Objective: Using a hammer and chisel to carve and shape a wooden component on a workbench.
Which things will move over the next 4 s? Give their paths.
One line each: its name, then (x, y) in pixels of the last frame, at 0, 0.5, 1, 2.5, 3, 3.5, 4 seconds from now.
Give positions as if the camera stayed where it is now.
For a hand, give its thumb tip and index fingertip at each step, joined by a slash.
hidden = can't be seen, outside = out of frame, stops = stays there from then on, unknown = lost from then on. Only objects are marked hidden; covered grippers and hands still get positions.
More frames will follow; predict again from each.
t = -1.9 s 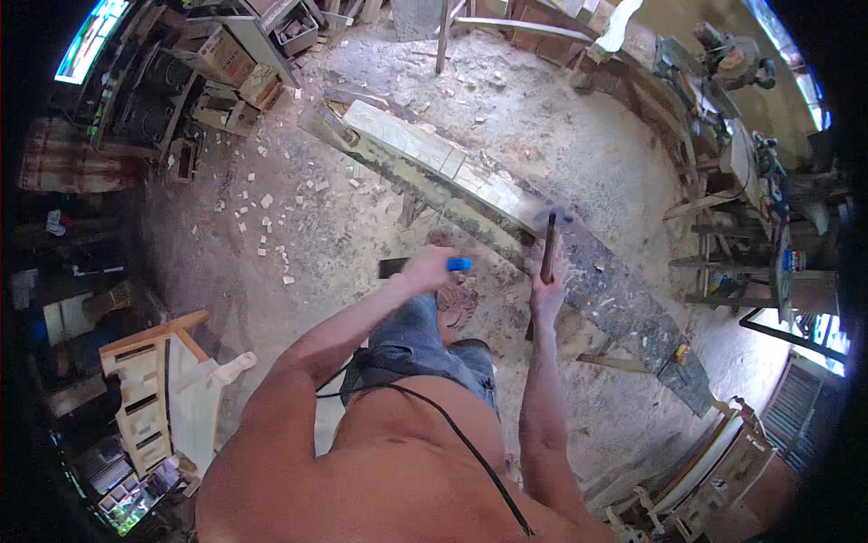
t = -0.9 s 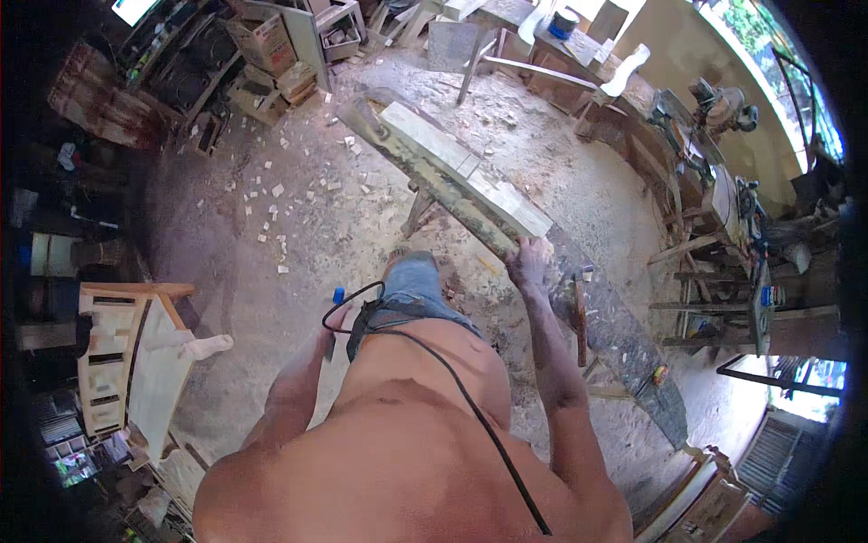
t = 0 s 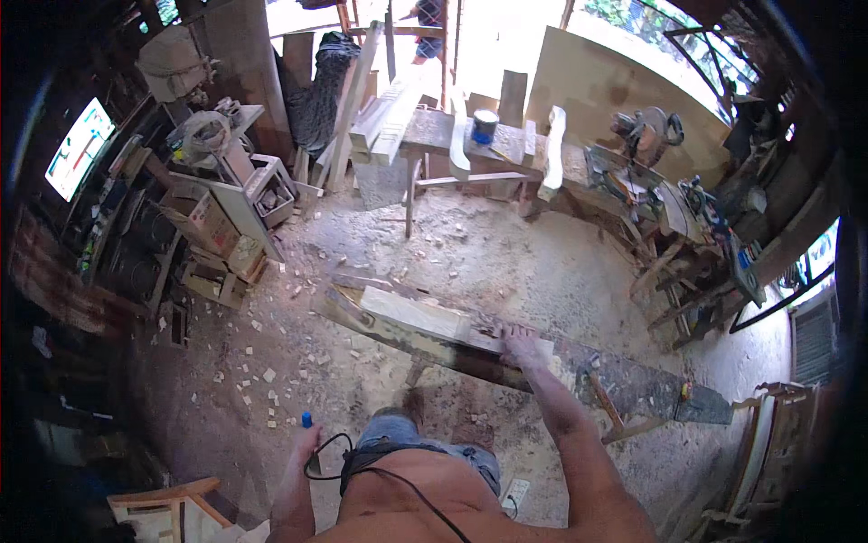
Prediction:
claw hammer with wooden handle: (602, 396) (602, 396) (602, 396) (602, 396) (595, 391) (583, 426) (637, 439)
wide chisel with blue handle: (306, 434) (302, 470) (372, 421) (313, 443) (410, 408) (539, 377) (535, 355)
long pale wooden workpiece: (454, 326) (490, 354) (489, 358) (457, 330) (462, 335) stops
left hand: (320, 423)/(318, 429) (309, 458)/(311, 460) (391, 410)/(386, 415) (329, 431)/(324, 443) (441, 411)/(430, 408) (569, 391)/(566, 385) (568, 363)/(557, 357)
right hand: (504, 355)/(507, 327) (531, 396)/(538, 376) (462, 406)/(487, 400) (485, 357)/(496, 330) (594, 417)/(610, 402) (574, 444)/(575, 448) (624, 441)/(622, 448)

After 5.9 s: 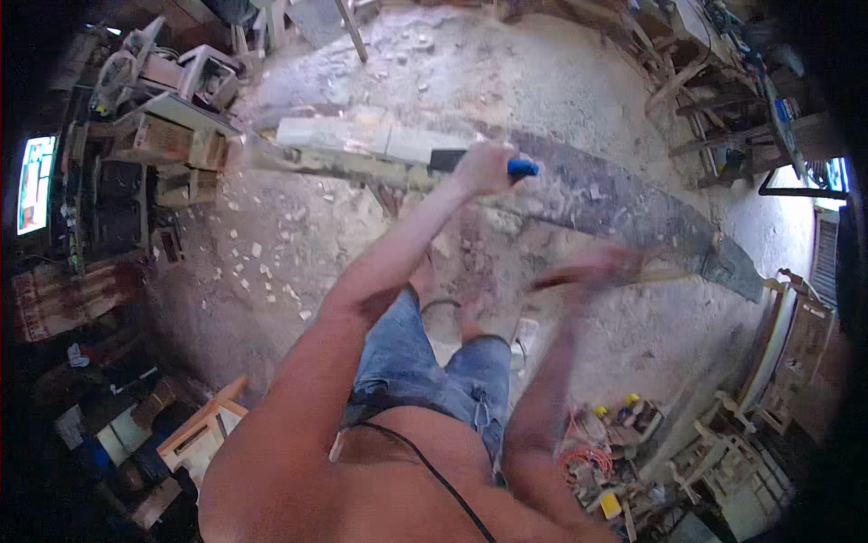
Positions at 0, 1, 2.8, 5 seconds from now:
claw hammer with wooden handle: (610, 266) (577, 272) (555, 204) (640, 273)
wide chisel with blue handle: (484, 164) (488, 172) (486, 137) (472, 149)
left hand: (524, 172)/(514, 165) (504, 185)/(507, 173) (524, 150)/(518, 142) (503, 162)/(496, 155)
right hand: (645, 269)/(637, 269) (564, 270)/(559, 270) (612, 240)/(608, 244) (629, 276)/(624, 283)

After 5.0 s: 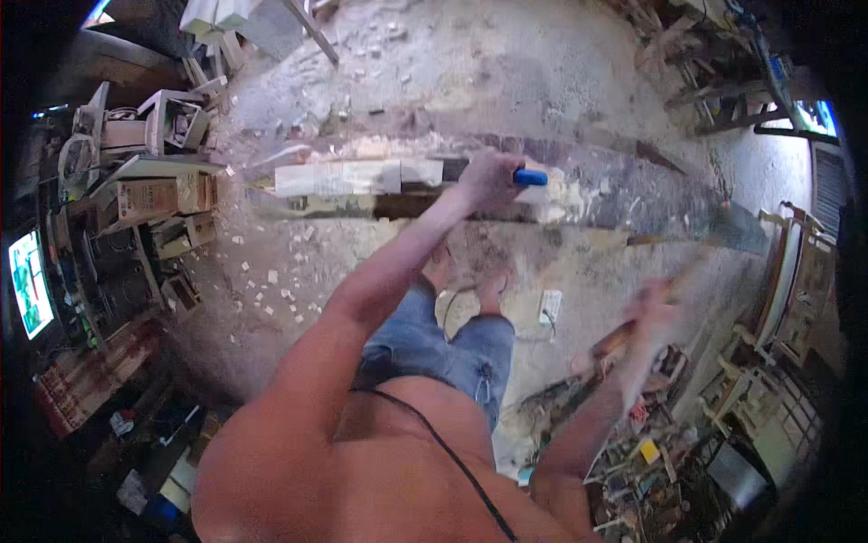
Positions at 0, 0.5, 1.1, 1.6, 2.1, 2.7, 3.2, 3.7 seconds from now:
claw hammer with wooden handle: (665, 292) (568, 250) (534, 244) (538, 245) (540, 264) (568, 257) (714, 262) (721, 269)
wide chisel with blue handle: (494, 174) (477, 171) (406, 223) (388, 217) (380, 233) (515, 187) (515, 168) (513, 163)
left hand: (527, 184)/(519, 178) (502, 184)/(499, 175) (453, 217)/(430, 223) (430, 206)/(406, 212) (421, 231)/(406, 236) (555, 204)/(547, 194) (556, 174)/(546, 165) (551, 168)/(540, 161)
right hand: (653, 287)/(648, 291) (540, 260)/(545, 267) (526, 267)/(535, 270) (528, 258)/(538, 260) (526, 266)/(528, 267) (558, 277)/(564, 282) (686, 246)/(674, 248) (698, 244)/(690, 244)

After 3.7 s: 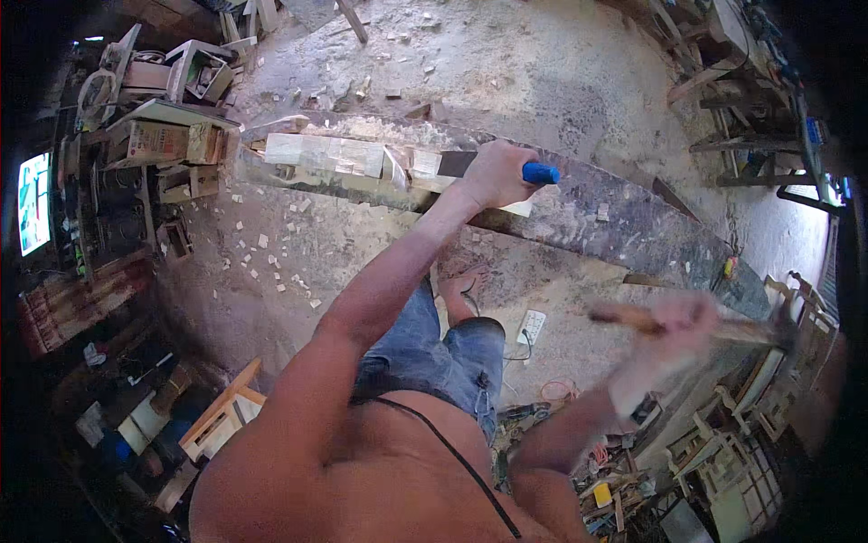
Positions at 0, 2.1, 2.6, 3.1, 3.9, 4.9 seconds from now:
claw hammer with wooden handle: (708, 326) (541, 250) (536, 260) (542, 277) (506, 246) (582, 297)
wide chisel with blue handle: (499, 168) (474, 167) (473, 169) (473, 173) (452, 216) (462, 166)
left hand: (539, 180)/(529, 172) (514, 167)/(502, 159) (508, 172)/(500, 163) (500, 179)/(502, 168) (479, 243)/(474, 226) (494, 185)/(487, 172)
right hand: (687, 293)/(678, 291) (595, 283)/(601, 278) (581, 270)/(592, 271) (587, 287)/(582, 288) (487, 278)/(501, 279) (588, 292)/(592, 298)

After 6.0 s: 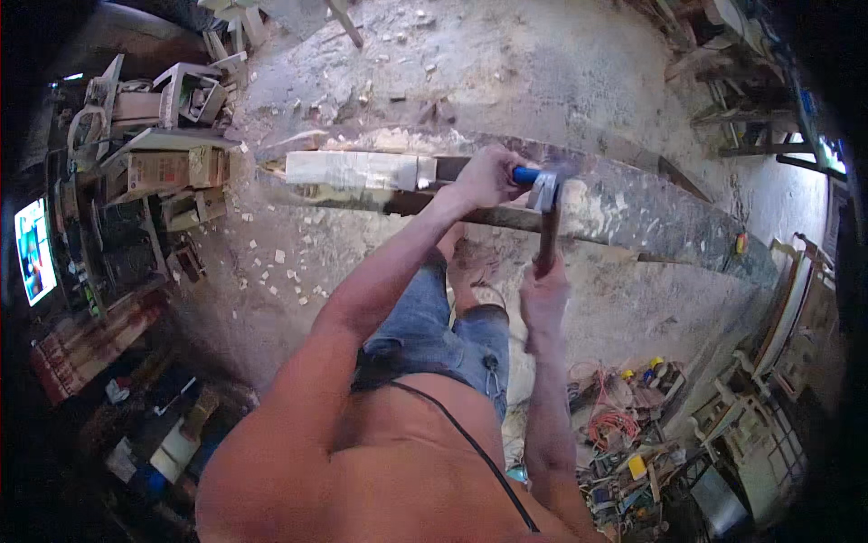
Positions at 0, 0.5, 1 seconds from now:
left hand: (530, 184)/(523, 177) (530, 197)/(524, 191) (506, 199)/(505, 187)
right hand: (600, 282)/(608, 271) (570, 283)/(575, 271) (533, 276)/(539, 266)

